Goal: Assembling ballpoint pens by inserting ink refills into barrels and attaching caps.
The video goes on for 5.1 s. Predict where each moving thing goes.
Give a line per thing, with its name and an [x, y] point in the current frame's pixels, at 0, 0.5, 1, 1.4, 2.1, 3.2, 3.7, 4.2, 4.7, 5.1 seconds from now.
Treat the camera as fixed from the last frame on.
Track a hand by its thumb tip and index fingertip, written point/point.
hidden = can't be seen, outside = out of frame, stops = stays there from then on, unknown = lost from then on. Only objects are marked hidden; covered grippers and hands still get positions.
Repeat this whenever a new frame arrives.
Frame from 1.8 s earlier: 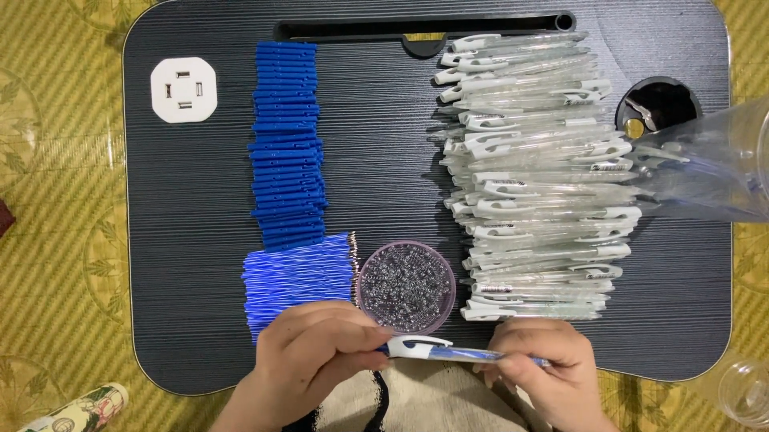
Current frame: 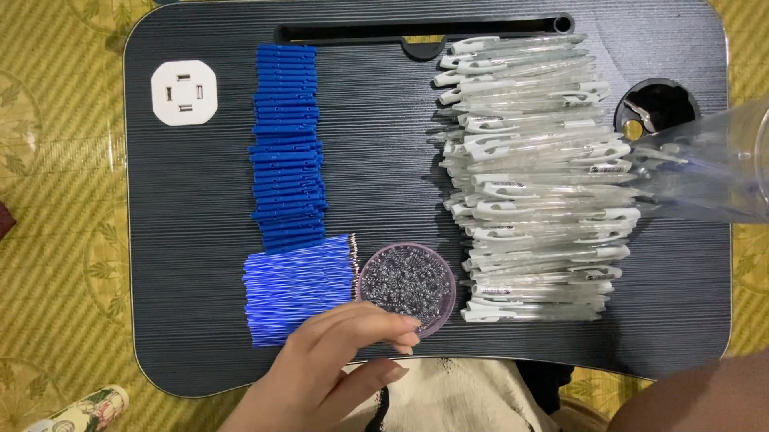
clear pen barrel with white clip: [531, 313] [531, 313] [530, 320] [521, 333] [504, 331] [520, 373] [546, 369] [540, 365] [500, 339] [482, 349]
thin blue ink refill: hidden hidden hidden hidden hidden hidden hidden hidden [380, 335] [427, 352]
left hand: [403, 372]/[412, 326] [393, 348]/[397, 316] [418, 313]/[422, 294] [436, 323]/[440, 311] [438, 341]/[436, 325] [385, 345]/[385, 319] [318, 296]/[309, 291] [309, 301]/[310, 292] [375, 351]/[377, 332] [415, 368]/[417, 354]

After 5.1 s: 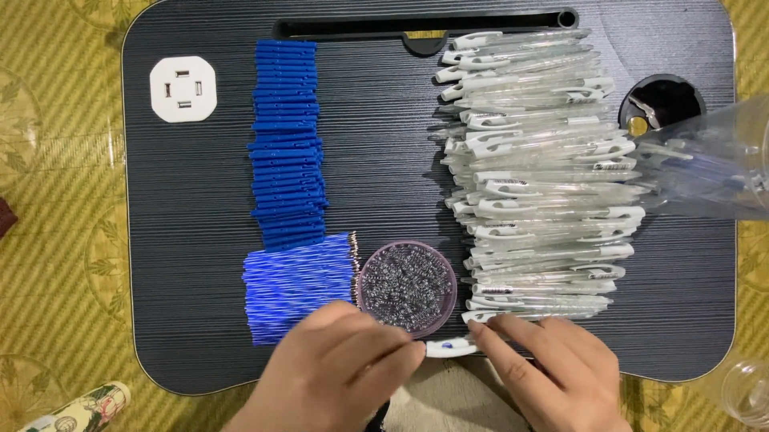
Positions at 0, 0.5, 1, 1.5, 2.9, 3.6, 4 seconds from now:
clear pen barrel with white clip: [483, 346] [498, 371] [501, 368] [487, 340] [474, 363] [475, 353] [524, 369]
thin blue ink refill: [427, 348] [490, 384] hidden hidden hidden hidden hidden
blue plastic pen plunger cap: hidden hidden [279, 243] [398, 329] [426, 361] [427, 349] [484, 369]
left hand: [415, 364]/[417, 350] [331, 292]/[312, 270] [290, 248]/[282, 236] [369, 347]/[374, 326] [418, 380]/[406, 367] [427, 364]/[416, 345] [425, 390]/[427, 324]
right hand: [481, 343]/[477, 328] [484, 355]/[498, 342] [487, 352]/[502, 340] [474, 347]/[470, 312] [465, 371]/[452, 333] [460, 362]/[461, 333] [523, 370]/[512, 344]

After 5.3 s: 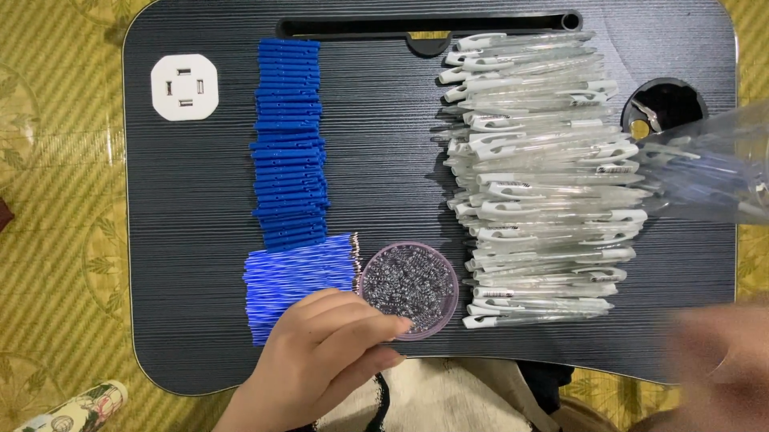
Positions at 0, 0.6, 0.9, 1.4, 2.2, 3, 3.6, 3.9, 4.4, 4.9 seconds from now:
clear pen barrel with white clip: [532, 319] [518, 347] [523, 361] [513, 346] [490, 348] [528, 362] [484, 333] [498, 349] [514, 361] [513, 359]
thin blue ink refill: hidden hidden hidden hidden hidden hidden [421, 338] [468, 362] hidden hidden
small metal spring: hidden hidden hidden [433, 315] [452, 332] hidden hidden hidden hidden hidden
left hand: [403, 359]/[404, 328] [417, 311]/[423, 295] [415, 316]/[430, 305] [423, 321]/[421, 309] [443, 364]/[447, 329] [319, 274]/[314, 270] [418, 362]/[410, 339] [299, 322]/[291, 308] [299, 259]/[294, 243] [297, 266]/[296, 256]
right hand: [615, 351]/[611, 353] [519, 363]/[517, 341] [515, 378]/[519, 357] [508, 359]/[503, 329] [477, 356]/[475, 321] [508, 353]/[510, 326] [469, 351]/[467, 324] [489, 353]/[495, 328] [496, 353]/[508, 329] [497, 350]/[509, 330]

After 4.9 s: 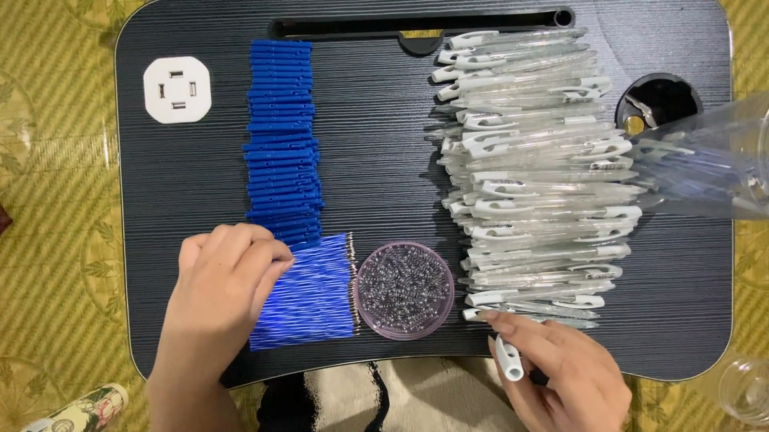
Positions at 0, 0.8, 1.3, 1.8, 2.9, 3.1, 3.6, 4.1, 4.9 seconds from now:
clear pen barrel with white clip: [507, 355] [502, 354] [492, 335] [490, 338] [478, 361] [480, 358] hidden hidden hidden
clear pen barrel with white clip: [532, 317] [532, 317] [532, 317] [532, 317] [532, 317] [532, 317] [532, 317] [532, 317] [519, 349]
blue plastic pen plunger cap: hidden [279, 252] [362, 299] [413, 338] [424, 361] [425, 359] hidden hidden hidden
left hand: [290, 266]/[288, 256] [286, 260]/[280, 242] [341, 315]/[353, 289] [385, 362]/[392, 341] [427, 378]/[410, 364] [433, 373]/[408, 363] [405, 371]/[394, 326] [379, 333]/[373, 304] [432, 309]/[432, 296]
right hand: [494, 346]/[504, 325] [491, 349]/[499, 327] [475, 346]/[477, 318] [469, 345]/[464, 322] [456, 370]/[450, 343] [458, 359]/[457, 341] [595, 349]/[587, 338] [577, 344]/[578, 329] [526, 364]/[524, 340]

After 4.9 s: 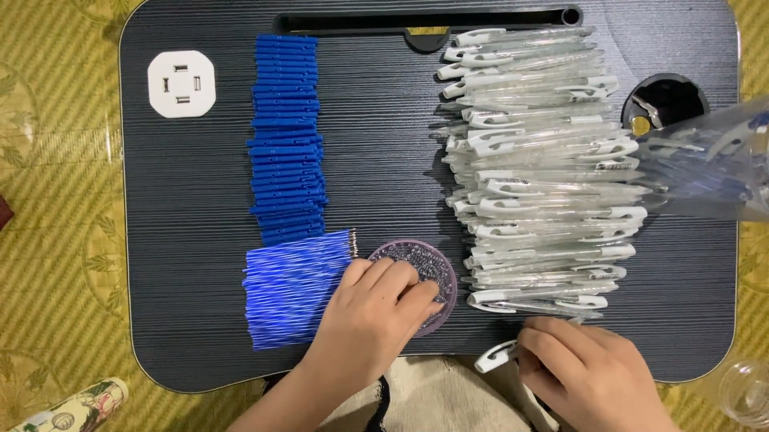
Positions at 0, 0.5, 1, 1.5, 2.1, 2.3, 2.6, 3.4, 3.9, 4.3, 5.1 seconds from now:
clear pen barrel with white clip: [521, 347] [509, 323] [534, 366] [522, 355] [483, 320] [473, 324] [455, 354] [518, 385] [521, 380] stops
thin blue ink refill: hidden hidden hidden hidden [376, 317] [401, 327] [418, 358] hidden hidden hidden hidden
left hand: [435, 306]/[435, 293] [431, 325]/[427, 322] [388, 318]/[382, 301] [321, 281]/[311, 279] [362, 338]/[368, 320] [369, 344]/[377, 327] [402, 383]/[394, 376] [296, 244]/[289, 226] [294, 252]/[297, 226] [297, 258]/[298, 234] [286, 245]/[280, 231]
right hand: [527, 363]/[526, 339] [516, 341]/[508, 317] [507, 361]/[522, 338] [507, 350]/[526, 332] [473, 332]/[481, 315] [465, 335]/[470, 318] [454, 361]/[448, 346] [490, 381]/[505, 354] [491, 372]/[505, 349] stops

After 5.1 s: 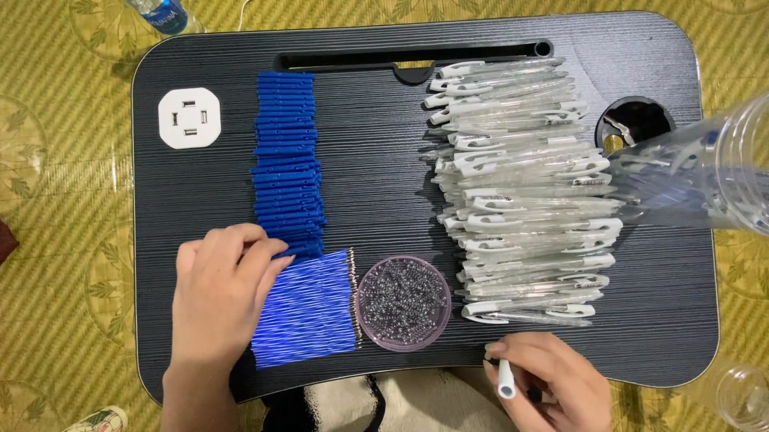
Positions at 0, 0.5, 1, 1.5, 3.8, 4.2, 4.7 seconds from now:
clear pen barrel with white clip: [506, 374] [497, 317] [479, 328] [483, 352] hidden hidden hidden
clear pen barrel with white clip: [527, 317] [527, 317] [527, 317] [527, 317] [527, 317] [525, 311] [518, 347]
blue plastic pen plunger cap: [286, 253] [382, 313] [408, 328] [406, 349] hidden hidden hidden
left hand: [287, 259]/[281, 245] [353, 325]/[355, 308] [382, 356]/[390, 338] [389, 351]/[380, 335] [391, 372]/[387, 332] [390, 322]/[394, 317] [414, 311]/[413, 295]
right hand: [484, 378]/[493, 355] [489, 325]/[482, 299] [473, 342]/[460, 310] [467, 349]/[474, 343] [691, 334]/[672, 335] [535, 335]/[531, 308] [532, 360]/[525, 336]

